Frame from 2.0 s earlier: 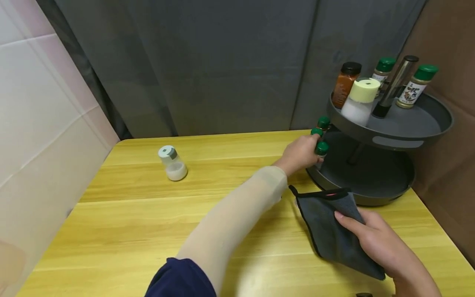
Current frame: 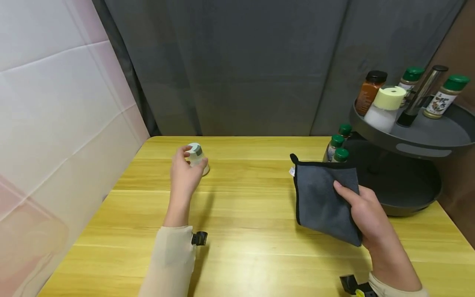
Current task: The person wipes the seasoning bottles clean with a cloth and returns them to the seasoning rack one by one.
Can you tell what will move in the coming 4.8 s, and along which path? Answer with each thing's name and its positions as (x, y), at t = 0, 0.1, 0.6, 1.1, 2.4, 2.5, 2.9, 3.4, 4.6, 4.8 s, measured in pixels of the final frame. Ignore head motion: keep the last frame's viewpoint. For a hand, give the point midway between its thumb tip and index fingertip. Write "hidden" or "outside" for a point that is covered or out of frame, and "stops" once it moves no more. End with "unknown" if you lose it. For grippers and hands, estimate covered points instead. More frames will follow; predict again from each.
gray and pink cleaning cloth: (327, 199) (328, 199) (325, 201) (321, 201) (270, 180) (264, 179) (265, 171) (269, 169) (267, 165) (266, 165)
right hand: (320, 182) (319, 182) (318, 182) (314, 182) (260, 190) (256, 188) (260, 178) (265, 175) stops

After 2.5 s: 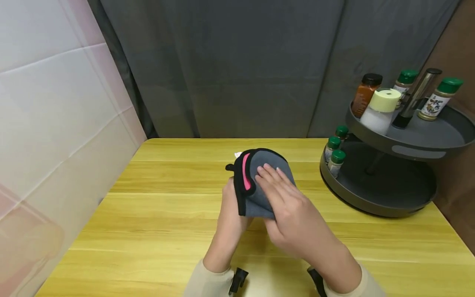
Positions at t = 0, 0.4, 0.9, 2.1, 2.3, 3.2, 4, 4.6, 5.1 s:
glass shaker with pale blue lid: hidden hidden hidden hidden hidden (260, 181) (270, 183) (263, 174) (260, 173)
gray and pink cleaning cloth: (262, 181) (263, 173) (267, 171) (265, 167) (264, 167) (271, 163) (293, 170) (285, 178) (283, 170)
left hand: (246, 182) (248, 173) (253, 172) (256, 177) (251, 173) (260, 176) (264, 172) (256, 163) (254, 162)
right hand: (254, 190) (258, 180) (263, 177) (261, 175) (264, 174) (263, 168) (278, 170) (268, 174) (265, 175)

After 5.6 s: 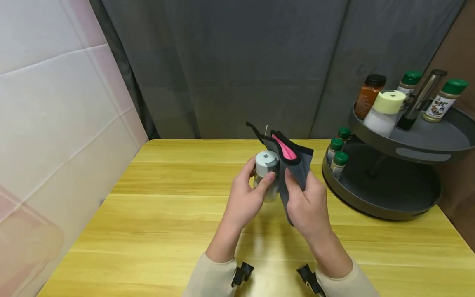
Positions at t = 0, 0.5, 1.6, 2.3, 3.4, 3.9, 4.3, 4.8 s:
glass shaker with pale blue lid: (267, 174) (269, 173) (263, 174) (259, 174) (268, 181) (256, 176) (263, 179) (261, 180)
gray and pink cleaning cloth: (292, 168) (292, 183) (287, 182) (283, 185) (295, 171) (284, 187) (289, 173) (286, 181)
right hand: (274, 166) (275, 177) (268, 179) (265, 183) (275, 172) (266, 184) (272, 178) (271, 176)

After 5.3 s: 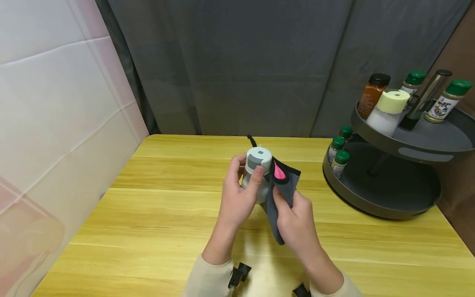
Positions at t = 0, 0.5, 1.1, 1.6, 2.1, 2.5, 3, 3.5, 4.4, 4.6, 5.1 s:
gray and pink cleaning cloth: (281, 188) (289, 172) (290, 177) (281, 185) (294, 169) (279, 188) (283, 177) (276, 190) (280, 186) (288, 172) (281, 183)
left hand: (251, 162) (257, 165) (257, 160) (251, 162) (259, 163) (247, 157) (249, 162) (246, 157) (243, 152) (248, 154) (252, 159)
right hand: (262, 186) (270, 177) (271, 172) (259, 188) (272, 171) (259, 189) (263, 172) (257, 186) (261, 181) (267, 174) (260, 182)

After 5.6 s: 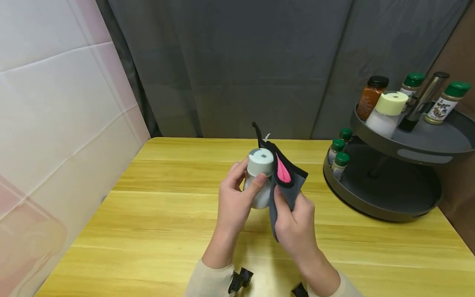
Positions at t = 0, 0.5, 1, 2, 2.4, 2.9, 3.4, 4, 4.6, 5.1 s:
gray and pink cleaning cloth: (285, 181) (294, 173) (291, 178) (281, 184) (285, 175) (294, 172) (287, 174) (293, 174) (292, 176) (288, 183)
right hand: (265, 182) (275, 173) (273, 174) (260, 187) (265, 181) (277, 174) (267, 180) (273, 174) (273, 175) (270, 178)

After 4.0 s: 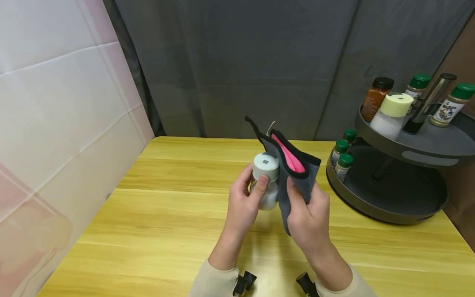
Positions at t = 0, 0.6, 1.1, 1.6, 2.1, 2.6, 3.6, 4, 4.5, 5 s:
gray and pink cleaning cloth: (295, 174) (295, 177) (290, 183) (290, 186) (292, 181) (295, 174) (288, 185) (293, 181) (300, 171) (288, 188)
left hand: (257, 166) (257, 166) (256, 164) (260, 169) (259, 165) (261, 165) (257, 162) (259, 163) (263, 165) (248, 162)

